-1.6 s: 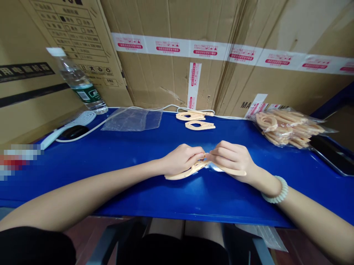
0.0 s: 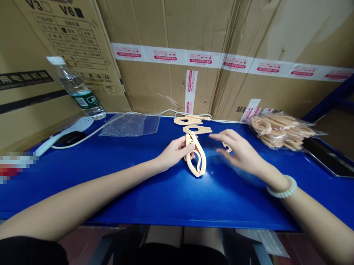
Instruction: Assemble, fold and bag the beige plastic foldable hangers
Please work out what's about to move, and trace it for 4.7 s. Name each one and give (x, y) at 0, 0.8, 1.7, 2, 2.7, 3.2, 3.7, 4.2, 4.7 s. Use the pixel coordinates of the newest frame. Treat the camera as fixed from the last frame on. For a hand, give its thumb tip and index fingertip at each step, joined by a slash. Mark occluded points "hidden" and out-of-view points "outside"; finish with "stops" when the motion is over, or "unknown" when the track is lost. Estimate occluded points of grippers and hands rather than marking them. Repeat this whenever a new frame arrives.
beige foldable hanger body: (191, 155) (192, 148) (185, 144) (186, 145) (186, 144) (186, 142) (193, 146) (191, 143) (189, 144)
curved beige hanger arm: (202, 156) (226, 146) (228, 133) (219, 143) stops
beige hanger hook: (197, 159) (200, 152) (193, 146) (193, 146) (193, 145) (193, 143) (200, 151) (202, 149) (199, 162)
left hand: (198, 145)/(198, 140) (201, 148)/(198, 154) (193, 139)/(189, 148) (193, 137)/(188, 148) (192, 141)/(189, 147) (192, 141)/(191, 139) (198, 147)/(199, 140) (195, 144)/(196, 139) (195, 144)/(195, 138)
right hand: (219, 149)/(210, 139) (208, 160)/(209, 164) (228, 142)/(225, 144) (220, 152)/(216, 155) (229, 146)/(227, 145) (221, 153)/(220, 152) (206, 164)/(196, 157) (207, 164)/(198, 158) (207, 163)/(201, 160)

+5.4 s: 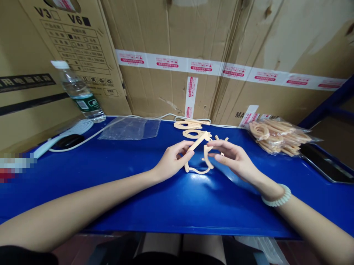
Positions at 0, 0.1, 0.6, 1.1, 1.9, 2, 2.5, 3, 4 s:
beige foldable hanger body: (191, 149) (192, 149) (197, 158) (198, 160) (196, 159) (195, 155) (180, 158) (182, 155) (192, 159)
small beige hanger end piece: (207, 155) (217, 149) (217, 170) (221, 177) (208, 162) (208, 159) (228, 143) (228, 146) (224, 141)
beige hanger hook: (200, 170) (199, 167) (188, 172) (187, 178) (188, 182) (187, 179) (190, 161) (195, 156) (214, 155)
left hand: (195, 152)/(197, 146) (194, 151)/(198, 146) (195, 160)/(200, 157) (194, 162)/(191, 163) (194, 159)/(193, 165) (194, 154)/(194, 163) (185, 145)/(186, 145) (181, 143)/(181, 142) (197, 162)/(198, 156)
right hand: (213, 156)/(208, 146) (215, 150)/(215, 143) (205, 158)/(208, 165) (203, 161)/(203, 168) (203, 164)/(208, 174) (206, 158)/(207, 167) (231, 142)/(229, 143) (238, 150)/(228, 149) (204, 170)/(204, 167)

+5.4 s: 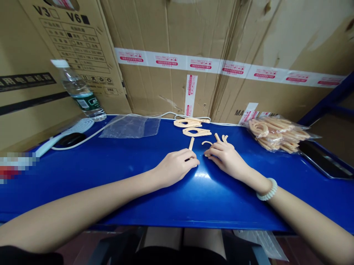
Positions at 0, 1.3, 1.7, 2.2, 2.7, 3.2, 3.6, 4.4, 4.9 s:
beige foldable hanger body: (191, 145) (188, 139) stops
beige foldable hanger body: (196, 132) (197, 130) (209, 123) (205, 163) (196, 152) (192, 151) (199, 159) (188, 175) (186, 178)
small beige hanger end piece: hidden hidden hidden hidden (221, 148) (220, 130) (235, 140) (228, 155) (227, 159)
left hand: (195, 163)/(198, 164) (192, 162)/(196, 159) (191, 162)/(195, 156) (200, 161)/(199, 156) (194, 152)/(190, 152) (190, 147)/(188, 152) (199, 161)/(196, 161) (203, 165)/(202, 166) (201, 162)/(194, 173)
right hand: (208, 154)/(204, 155) (205, 136)/(203, 131) (217, 123)/(218, 119) (213, 153)/(208, 145) (215, 152)/(215, 152) (220, 145)/(222, 147) (216, 154)/(214, 151) (210, 161)/(207, 162) (211, 161)/(204, 163)

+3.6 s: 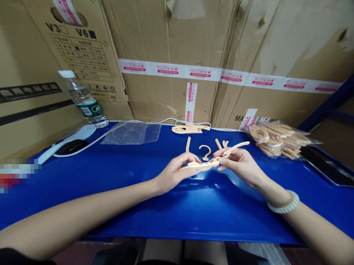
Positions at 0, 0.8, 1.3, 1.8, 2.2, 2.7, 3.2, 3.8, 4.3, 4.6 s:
beige foldable hanger body: (199, 166) (188, 184) (187, 187) (186, 189) (186, 188) (183, 176) (186, 175) (188, 172) (193, 167) (192, 163)
small beige hanger end piece: (235, 148) (228, 163) (227, 167) (231, 179) (230, 181) (233, 136) (233, 152) stops
curved beige hanger arm: hidden hidden hidden hidden hidden hidden (194, 177) (196, 175) (205, 154) (218, 155)
beige hanger hook: hidden hidden hidden hidden hidden hidden (187, 181) (192, 178) (198, 173) (198, 167)
left hand: (199, 169)/(196, 169) (204, 172)/(202, 173) (202, 170)/(195, 181) (202, 171)/(195, 181) (202, 170)/(195, 181) (202, 158)/(200, 168) (197, 153)/(200, 162) (193, 149)/(199, 153) (200, 168)/(204, 166) (199, 162)/(197, 167)
right hand: (216, 161)/(214, 158) (210, 169)/(208, 169) (211, 169)/(205, 171) (215, 173)/(203, 180) (214, 176)/(203, 179) (232, 141)/(231, 129) (233, 148)/(230, 143) (222, 152)/(219, 145) (204, 182)/(203, 185) (203, 178)/(207, 180)

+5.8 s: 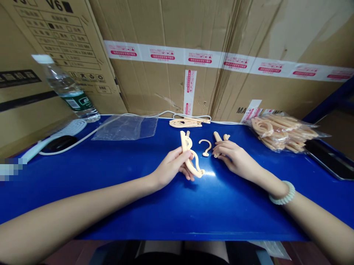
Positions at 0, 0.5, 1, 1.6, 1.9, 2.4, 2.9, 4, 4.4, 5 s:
beige foldable hanger body: (187, 157) (186, 156) (184, 151) (193, 154) (191, 152) (191, 151) (198, 156) (198, 157) (174, 164) (174, 161)
small beige hanger end piece: hidden hidden hidden (201, 145) (201, 145) (216, 157) (224, 172) (213, 166) (241, 137) (238, 144)
beige hanger hook: (196, 159) (195, 158) (192, 155) (199, 170) (201, 173) (200, 167) (189, 178) (190, 183) (185, 168) (191, 162)
left hand: (195, 149)/(191, 158) (195, 149)/(193, 156) (193, 148)/(191, 145) (197, 156)/(200, 143) (194, 153)/(198, 144) (192, 154)/(198, 147) (193, 159)/(200, 152) (194, 157)/(194, 164) (188, 146)/(190, 150) (182, 143)/(183, 146)
right hand: (218, 154)/(214, 158) (219, 158)/(217, 157) (218, 157)/(215, 150) (210, 172)/(202, 166) (211, 176)/(204, 169) (220, 159)/(215, 150) (212, 158)/(211, 162) (210, 167)/(214, 178) (237, 131)/(238, 135) (247, 148)/(237, 150)

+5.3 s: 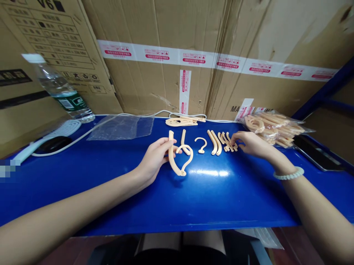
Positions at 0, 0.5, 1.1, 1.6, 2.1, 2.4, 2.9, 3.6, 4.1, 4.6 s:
beige foldable hanger body: (171, 156) (181, 157) (184, 149) (171, 149) (170, 134) (180, 136) stops
small beige hanger end piece: (226, 142) (226, 142) (226, 142) (226, 142) (226, 142) (226, 142) (226, 142) (228, 139) (229, 134) (229, 134)
small beige hanger end piece: (222, 141) (222, 141) (222, 141) (222, 141) (222, 141) (222, 141) (222, 141) (225, 136) (224, 133) (224, 133)
beige hanger hook: (188, 156) (196, 150) (209, 157) (211, 155) (208, 146) (204, 140) (204, 144) (204, 144) (204, 144) (200, 143)
left hand: (176, 139)/(177, 142) (184, 143)/(183, 143) (195, 169)/(196, 166) (195, 169)/(189, 173) (182, 154)/(188, 155) (182, 152)/(185, 153) (184, 158)/(189, 155) stops
right hand: (242, 144)/(232, 145) (198, 177)/(192, 170) (199, 173)/(201, 168) (197, 177)/(199, 173) (204, 154)/(202, 152) (200, 151)/(199, 149) (233, 147)/(227, 135) (230, 146)/(226, 141) (209, 154)/(205, 147) (206, 152)/(199, 143)

